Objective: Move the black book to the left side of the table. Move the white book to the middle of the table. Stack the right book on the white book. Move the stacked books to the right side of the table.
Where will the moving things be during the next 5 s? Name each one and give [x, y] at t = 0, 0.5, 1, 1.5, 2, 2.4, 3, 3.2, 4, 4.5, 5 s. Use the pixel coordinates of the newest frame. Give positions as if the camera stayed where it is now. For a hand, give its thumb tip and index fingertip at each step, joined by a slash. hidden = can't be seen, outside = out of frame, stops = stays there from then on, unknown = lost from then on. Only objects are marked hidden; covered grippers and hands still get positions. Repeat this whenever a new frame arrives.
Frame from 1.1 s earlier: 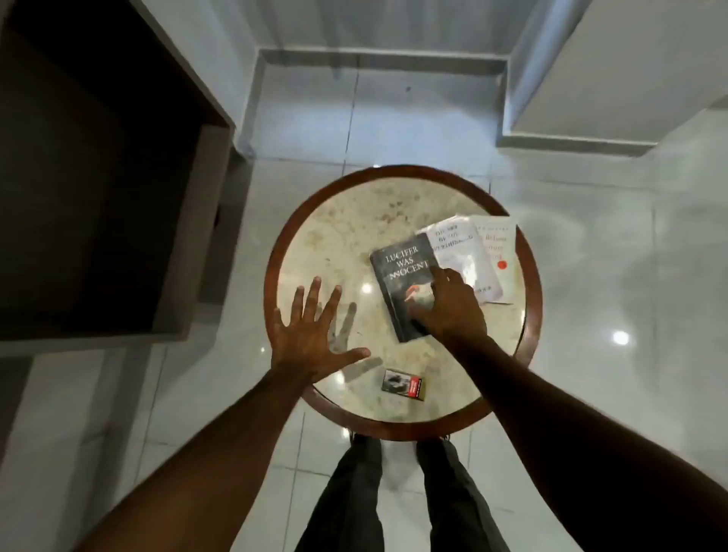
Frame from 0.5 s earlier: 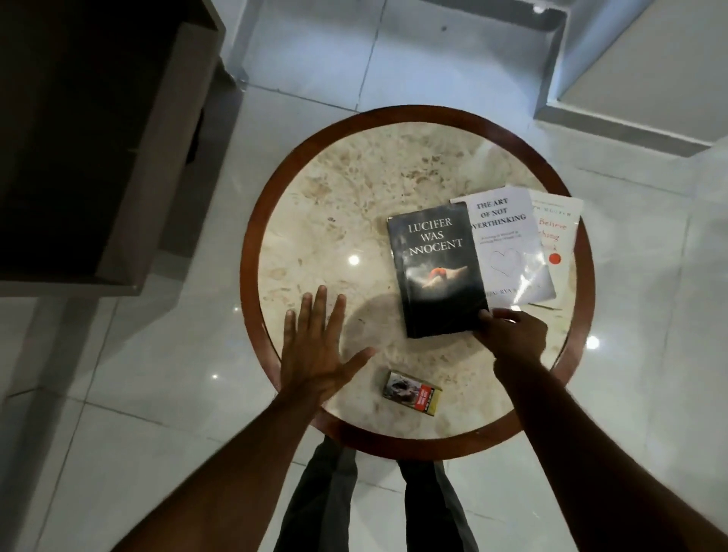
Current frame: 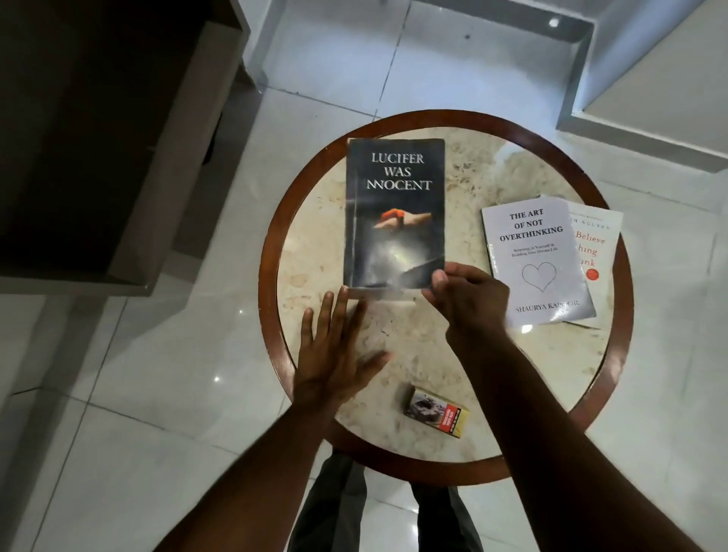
white book "The Art of Not Overthinking": [537, 261] [537, 261] [535, 259] [526, 247] [397, 214] [407, 221] [407, 221] [407, 221] [407, 221] [407, 221] [399, 280]
white book with red title "Don't Believe Everything You Think": [593, 259] [593, 259] [593, 259] [593, 259] [593, 259] [593, 259] [573, 260] [572, 259] [416, 206] [388, 215] [393, 218]
left hand: [386, 353]/[359, 299] [388, 352]/[362, 296] [388, 351]/[358, 298] [387, 352]/[360, 297] [386, 353]/[357, 301] [388, 353]/[358, 300] [384, 355]/[357, 300] [384, 353]/[356, 299] [384, 353]/[356, 300] [387, 338]/[362, 303] [355, 215]/[360, 217]
right hand: [435, 279]/[438, 272] [488, 261]/[491, 262] [556, 294]/[586, 268] [561, 296]/[565, 289] [437, 252]/[423, 239] [464, 240]/[466, 230] [557, 299]/[608, 282] [561, 292]/[620, 289] [425, 240]/[445, 230] [411, 223]/[431, 223] [430, 205]/[424, 208]

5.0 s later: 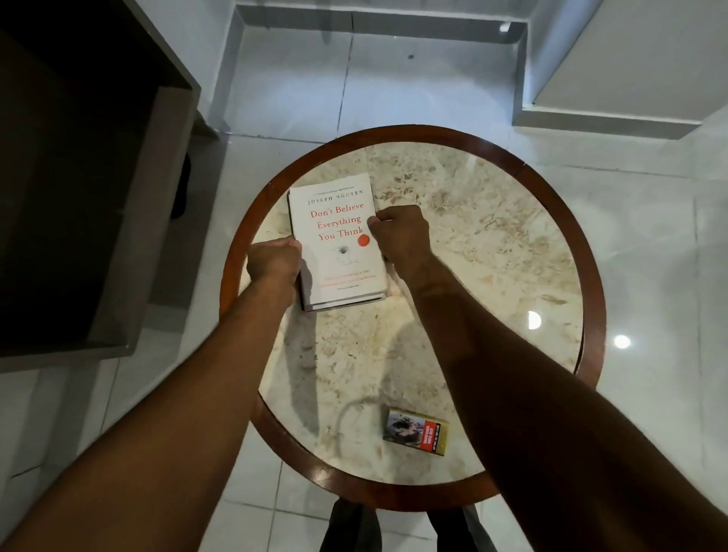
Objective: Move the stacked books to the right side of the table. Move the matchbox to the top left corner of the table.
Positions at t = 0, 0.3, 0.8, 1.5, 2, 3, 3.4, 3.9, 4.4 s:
black book "Lucifer Was Innocent": hidden hidden [373, 176] [419, 156] [452, 212] [457, 229] stops
white book "The Art of Not Overthinking": [345, 300] [356, 306] [372, 192] [433, 166] hidden hidden hidden hidden hidden
white book with red title "Don't Believe Everything You Think": [338, 239] [345, 242] [372, 225] [433, 235] [509, 240] stops
small printed matchbox: [415, 431] [415, 431] [415, 431] [415, 431] [415, 431] [415, 431] [400, 427] [366, 258] [326, 201]
left hand: [303, 243]/[308, 244] [312, 249]/[314, 246] [323, 238]/[306, 203] [383, 245]/[380, 221] [468, 236]/[449, 236] [398, 283]/[358, 240] [377, 327]/[341, 276] stops
right hand: [373, 220]/[370, 224] [381, 230]/[376, 222] [415, 236]/[415, 195] [469, 219]/[468, 206] [536, 224]/[530, 227] [458, 304]/[472, 278] [407, 443]/[398, 384] [345, 255]/[366, 230] [307, 197]/[327, 167]

